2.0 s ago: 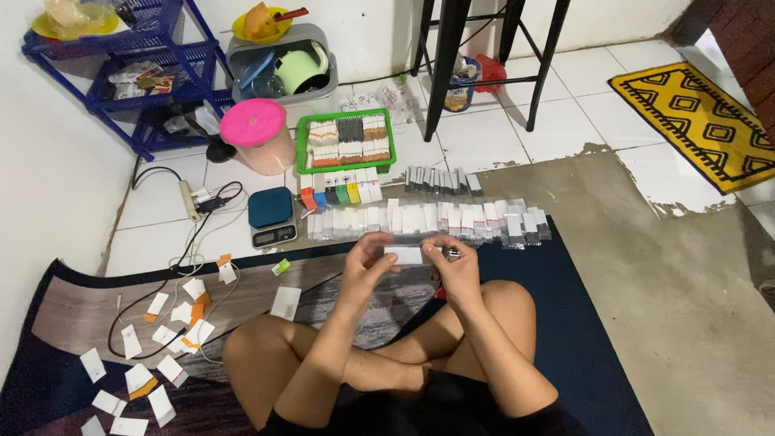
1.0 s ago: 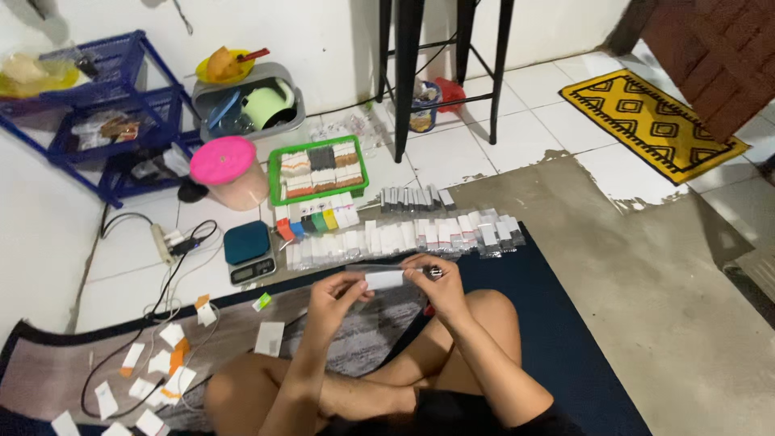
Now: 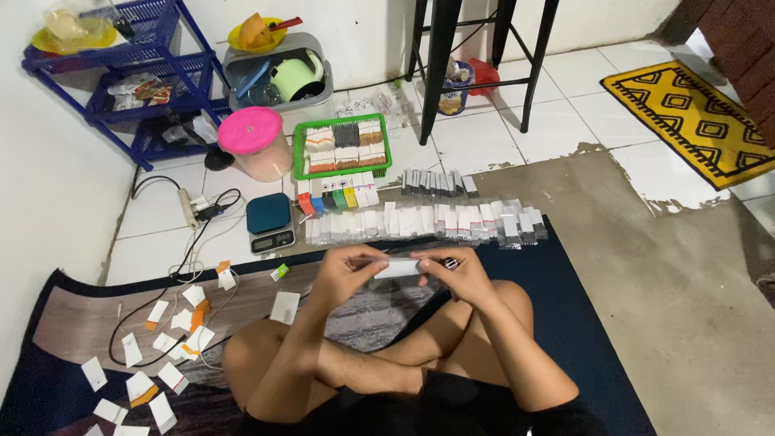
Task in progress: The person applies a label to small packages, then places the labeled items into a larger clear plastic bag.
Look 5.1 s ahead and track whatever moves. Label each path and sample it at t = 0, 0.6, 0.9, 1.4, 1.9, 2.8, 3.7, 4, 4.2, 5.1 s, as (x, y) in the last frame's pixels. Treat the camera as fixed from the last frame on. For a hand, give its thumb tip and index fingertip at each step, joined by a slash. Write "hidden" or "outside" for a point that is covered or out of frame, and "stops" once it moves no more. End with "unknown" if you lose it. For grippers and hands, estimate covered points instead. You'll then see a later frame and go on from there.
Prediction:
small red and metal stapler: (449, 263) (455, 272) (447, 259) (436, 264) (436, 273) (439, 272) (473, 272) (443, 251) (441, 252) (440, 246)
small clear packet with white label: (398, 268) (396, 278) (395, 255) (391, 251) (384, 250) (401, 242) (408, 266) (410, 276) (405, 279) (405, 268)
left hand: (385, 266)/(387, 260) (386, 289)/(393, 276) (385, 254)/(373, 224) (401, 248)/(397, 269) (414, 250)/(412, 242) (378, 236)/(380, 235) (402, 248)/(399, 244) (411, 255)/(408, 250) (405, 253)/(405, 246) (408, 253)/(400, 242)
right hand: (419, 262)/(411, 255) (423, 290)/(420, 275) (411, 264)/(413, 253) (404, 259)/(405, 261) (410, 263)/(409, 257) (416, 256)/(418, 247) (449, 262)/(444, 263) (414, 256)/(413, 245) (410, 250)/(409, 244) (410, 246)/(416, 238)

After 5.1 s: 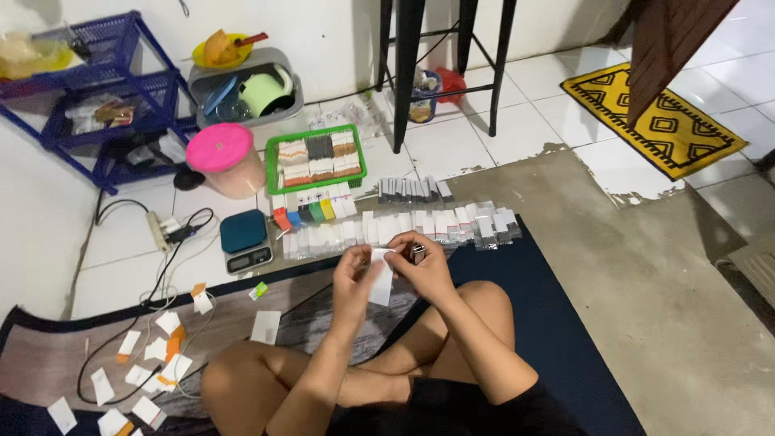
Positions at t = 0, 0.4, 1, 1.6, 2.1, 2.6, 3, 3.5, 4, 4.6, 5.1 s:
small red and metal stapler: (415, 253) (423, 246) (412, 237) (413, 238) (426, 242) (415, 248) (413, 249) (430, 240) (557, 243) (434, 277) (469, 252)
small clear packet with white label: (381, 277) (384, 272) (373, 261) (374, 261) (377, 253) (374, 261) (379, 263) (400, 262) (379, 263) (402, 255) (471, 235)
left hand: (383, 262)/(375, 252) (388, 250)/(384, 248) (374, 245)/(371, 241) (375, 244)/(372, 242) (383, 249)/(380, 248) (385, 255)/(385, 255) (389, 257)/(388, 256) (402, 270)/(398, 242) (373, 256)/(398, 251) (400, 258)/(397, 251) (441, 327)/(424, 306)
right hand: (386, 255)/(391, 247) (390, 248)/(395, 236) (382, 242)/(384, 237) (384, 240)/(386, 236) (446, 212)/(427, 228) (431, 218)/(417, 238) (429, 216)/(416, 237) (437, 211)/(423, 232) (606, 234)/(672, 204) (415, 275)/(416, 266) (459, 235)/(457, 234)

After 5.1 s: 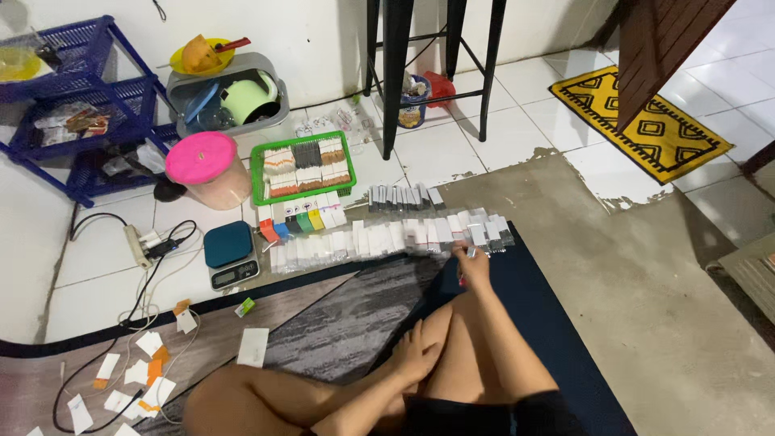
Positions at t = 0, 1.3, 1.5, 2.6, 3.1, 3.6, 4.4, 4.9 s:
small red and metal stapler: (465, 264) (438, 189) (437, 192) hidden hidden (505, 235) (514, 227) (512, 226)
small clear packet with white label: (466, 246) (435, 198) (434, 200) (431, 201) (426, 204) (438, 205) stops
right hand: (454, 247)/(452, 245) (433, 198)/(442, 192) (436, 199)/(445, 194) (436, 193)/(442, 192) (423, 201)/(431, 197) (494, 232)/(505, 229) (478, 231)/(509, 223) (485, 238)/(513, 229)

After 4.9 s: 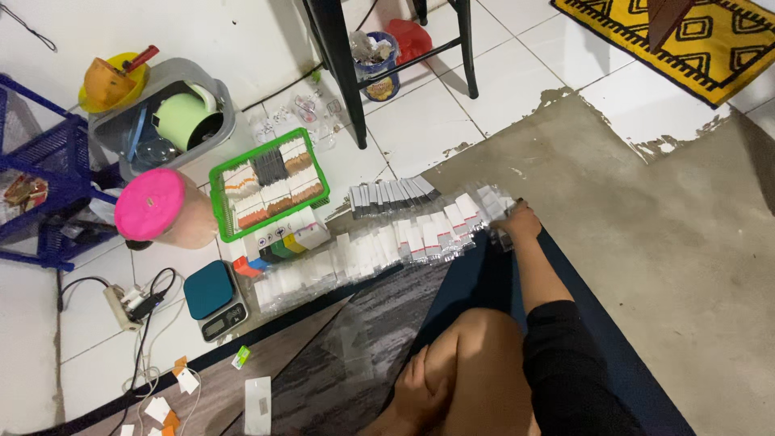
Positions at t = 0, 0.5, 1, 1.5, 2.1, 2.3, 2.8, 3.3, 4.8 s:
bunch of clear packets with white labels: (496, 211) (494, 203) (494, 202) (511, 256) (523, 272) (517, 256) (482, 270) (340, 386) (369, 370)
left hand: (446, 376)/(426, 345) (447, 377)/(428, 346) (449, 378)/(429, 347) (450, 381)/(429, 350) (448, 385)/(428, 353) (447, 384)/(427, 352) (447, 387)/(427, 355) (373, 354)/(363, 349) (356, 368)/(349, 351)
right hand: (487, 226)/(520, 208) (490, 217)/(512, 208) (487, 218)/(505, 215) (509, 274)/(524, 263) (518, 268)/(536, 273) (508, 254)/(526, 254) (482, 271)/(496, 258) (364, 368)/(375, 344) (405, 318)/(415, 307)

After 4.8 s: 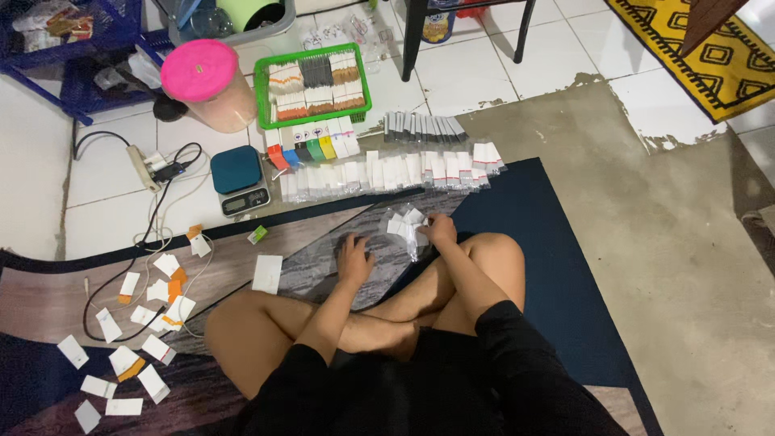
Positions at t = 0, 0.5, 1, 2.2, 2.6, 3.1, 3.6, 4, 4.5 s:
small red and metal stapler: hidden (420, 223) (420, 202) (400, 222) (422, 225) (430, 231) (425, 241) (432, 229) (435, 225)
small clear packet with white label: hidden (398, 227) (399, 214) (381, 202) (381, 194) (395, 203) (392, 215) stops
left hand: (372, 253)/(368, 239) (394, 231)/(391, 225) (388, 219)/(387, 216) (379, 203)/(378, 197) (388, 215)/(400, 202) (372, 200)/(372, 200) (398, 232)/(388, 205) (377, 215)/(376, 200) (373, 210)/(374, 208)
right hand: (420, 226)/(429, 221) (398, 220)/(404, 211) (398, 199)/(402, 196) (378, 225)/(383, 201) (404, 201)/(409, 197) (413, 200)/(415, 193) (406, 209)/(404, 211) (411, 202)/(414, 202) (409, 205)/(410, 199)

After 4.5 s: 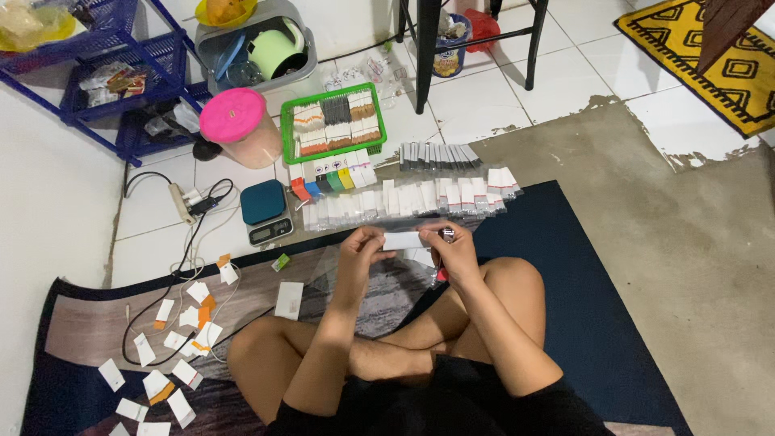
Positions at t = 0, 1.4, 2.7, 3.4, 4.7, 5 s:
small red and metal stapler: (444, 251) (445, 246) (433, 263) (475, 263) (433, 233) (434, 236)
small clear packet with white label: (403, 240) (396, 245) (394, 234) (391, 238) (402, 258) (399, 257)
left hand: (384, 237)/(385, 235) (391, 245)/(388, 230) (374, 227)/(376, 228) (382, 226)/(381, 224) (386, 240)/(391, 231) (399, 242)/(398, 241)
right hand: (418, 232)/(419, 226) (415, 250)/(417, 240) (407, 249)/(408, 252) (469, 264)/(467, 260) (407, 239)/(411, 226) (404, 235)/(411, 230)

